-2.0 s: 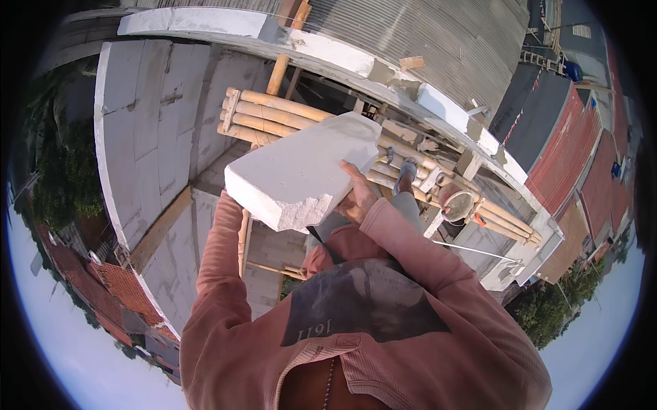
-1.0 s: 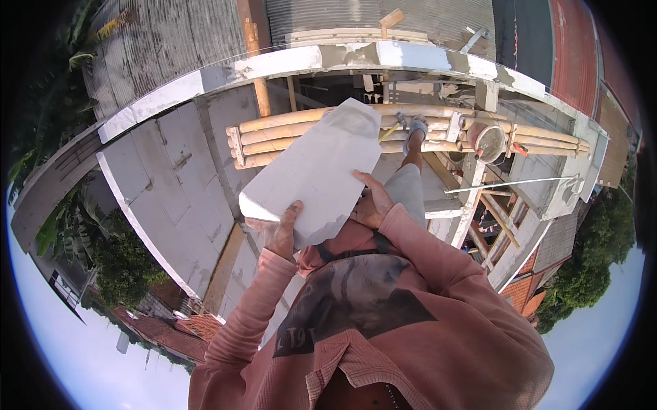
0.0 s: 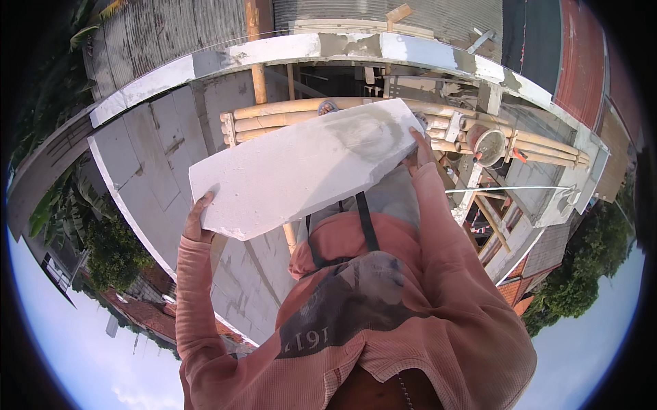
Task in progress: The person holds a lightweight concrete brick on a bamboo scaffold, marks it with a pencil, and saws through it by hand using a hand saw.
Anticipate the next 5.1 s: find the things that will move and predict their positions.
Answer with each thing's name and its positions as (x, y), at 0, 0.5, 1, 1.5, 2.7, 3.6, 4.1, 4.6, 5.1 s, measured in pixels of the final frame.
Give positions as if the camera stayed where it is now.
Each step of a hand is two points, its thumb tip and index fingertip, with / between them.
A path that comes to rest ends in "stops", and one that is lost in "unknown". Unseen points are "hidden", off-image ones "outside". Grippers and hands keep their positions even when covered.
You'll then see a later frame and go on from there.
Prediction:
white lightweight concrete brick: (306, 167) (288, 139) (287, 137) (299, 142) (273, 109) (280, 99) (284, 96) (281, 95) (278, 97)
left hand: (208, 197)/(212, 184) (182, 163)/(194, 156) (178, 160)/(190, 153) (186, 165)/(197, 158) (173, 132)/(186, 126) (184, 123)/(196, 114) (187, 118)/(196, 107) (185, 102)/(200, 98) (187, 99)/(201, 98)
right hand: (411, 128)/(417, 124) (394, 99)/(404, 99) (394, 97)/(407, 97) (405, 105)/(417, 104) (372, 73)/(388, 73) (378, 96)/(388, 87) (380, 101)/(384, 87) (385, 101)/(386, 86) (390, 91)/(386, 82)

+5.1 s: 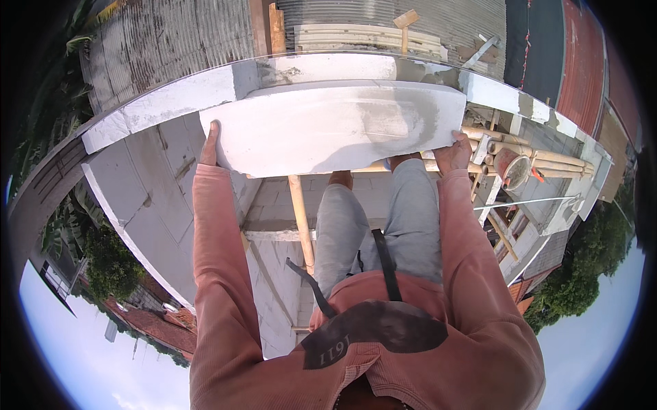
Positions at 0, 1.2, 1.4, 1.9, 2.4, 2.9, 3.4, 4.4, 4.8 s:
white lightweight concrete brick: (334, 128) (336, 121) (338, 120) (337, 117) (335, 127) (353, 173) (435, 225) (488, 195) (492, 183)
left hand: (212, 123)/(225, 120) (219, 119)/(233, 120) (220, 117)/(234, 118) (225, 115)/(238, 115) (212, 121)/(228, 120) (206, 160)/(223, 155) (332, 115)/(348, 123) (448, 189)/(433, 156) (487, 203)/(505, 162)
right hand: (456, 131)/(447, 117) (250, 106)/(261, 109) (249, 108)/(260, 112) (271, 153)/(282, 158) (459, 112)/(443, 113) (463, 173)/(452, 168) (492, 286)/(499, 270) (490, 211)/(485, 191) (494, 197)/(495, 170)

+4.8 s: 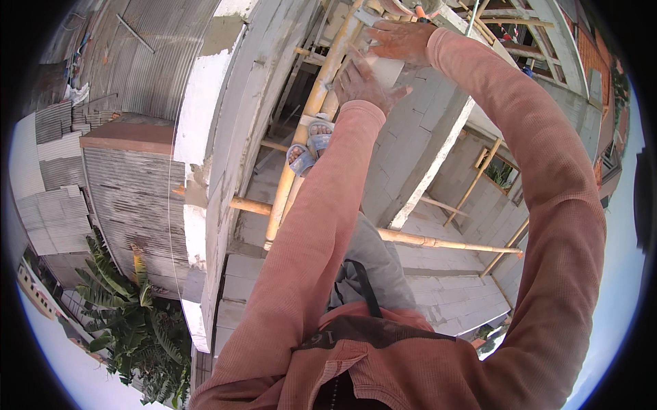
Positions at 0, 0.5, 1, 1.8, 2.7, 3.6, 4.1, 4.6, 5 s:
white lightweight concrete brick: (382, 70) (394, 49) (394, 45) (363, 47) (355, 53) (359, 48) (360, 51) (357, 52) (353, 51)
left hand: (408, 93)/(350, 43) (405, 80)/(363, 39) (400, 72)/(362, 37) (388, 68)/(347, 38) (285, 34)/(285, 35) (376, 29)/(368, 9) (384, 31)/(377, 24) (385, 38)/(377, 28) (386, 40)/(379, 29)
right hand: (413, 68)/(370, 52) (430, 86)/(435, 48) (420, 217)/(429, 198) (394, 67)/(371, 55) (373, 61)/(366, 61) (410, 61)/(426, 59) outside outside outside

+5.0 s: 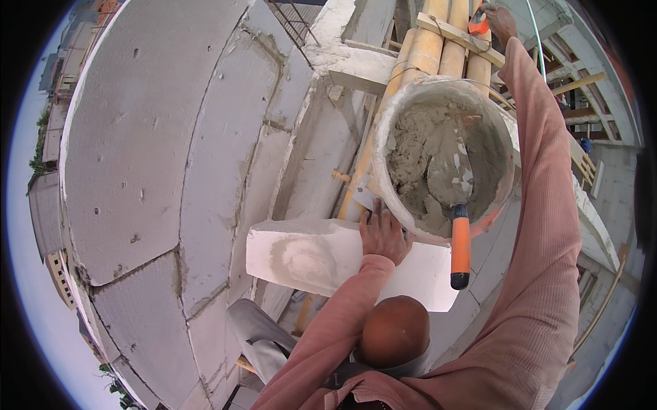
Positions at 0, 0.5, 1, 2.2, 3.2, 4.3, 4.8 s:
white lightweight concrete brick: (349, 262) (353, 265) (354, 262) (380, 260) (373, 264) (380, 261) (380, 262)
hand saw with orange handle: (477, 25) (494, 14) hidden (479, 279) (468, 302) (440, 343) (402, 341)
left hand: (407, 230)/(395, 211) (411, 229)/(396, 211) (406, 217)/(392, 201) (278, 225)/(251, 205) (393, 265)/(396, 236) (388, 261)/(389, 230) unknown
right hand: (484, 8)/(487, 13) outside unknown

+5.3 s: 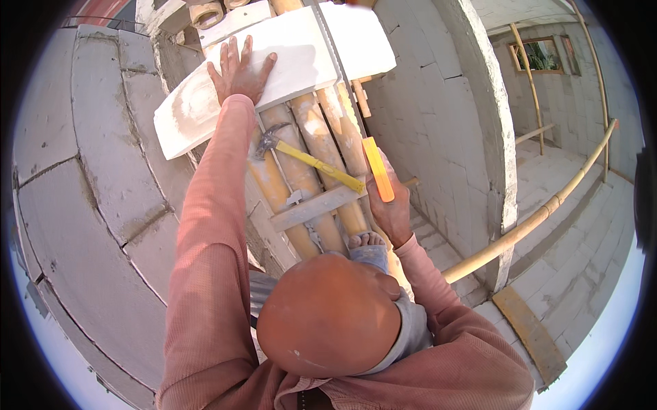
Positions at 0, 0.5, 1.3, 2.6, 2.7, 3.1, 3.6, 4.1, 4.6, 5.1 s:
hand saw with orange handle: (361, 123) (371, 138) (374, 143) (363, 101) (361, 102) (361, 103) (375, 142) (382, 144) (373, 114) (365, 103)
left hand: (276, 57)/(250, 36) (276, 56)/(249, 35) (276, 58)/(251, 37) (298, 37)/(263, 22) unknown
right hand: (372, 177)/(379, 150) (383, 195)/(387, 169) (385, 196)/(388, 171) (382, 172)/(388, 145) (377, 166)/(383, 139) (381, 168)/(384, 148) (390, 195)/(394, 174) (400, 208)/(404, 183) (395, 184)/(399, 159) (385, 164)/(386, 142)

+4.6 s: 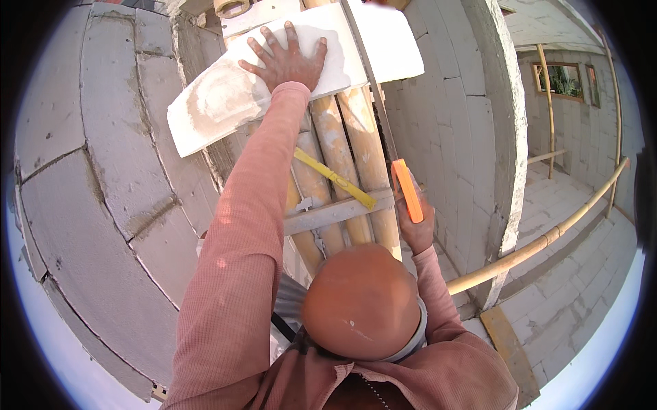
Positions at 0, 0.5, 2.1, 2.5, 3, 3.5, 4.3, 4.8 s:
hand saw with orange handle: (388, 133) (381, 120) (377, 121) (376, 114) (389, 155) (395, 168) (399, 171) (388, 141)
right hand: (401, 205)/(408, 182) (394, 184)/(398, 162) (390, 189)/(393, 172) (391, 187)/(396, 167) (397, 216)/(403, 194) (402, 227)/(409, 203) (401, 228)/(408, 207) (399, 205)/(405, 183)

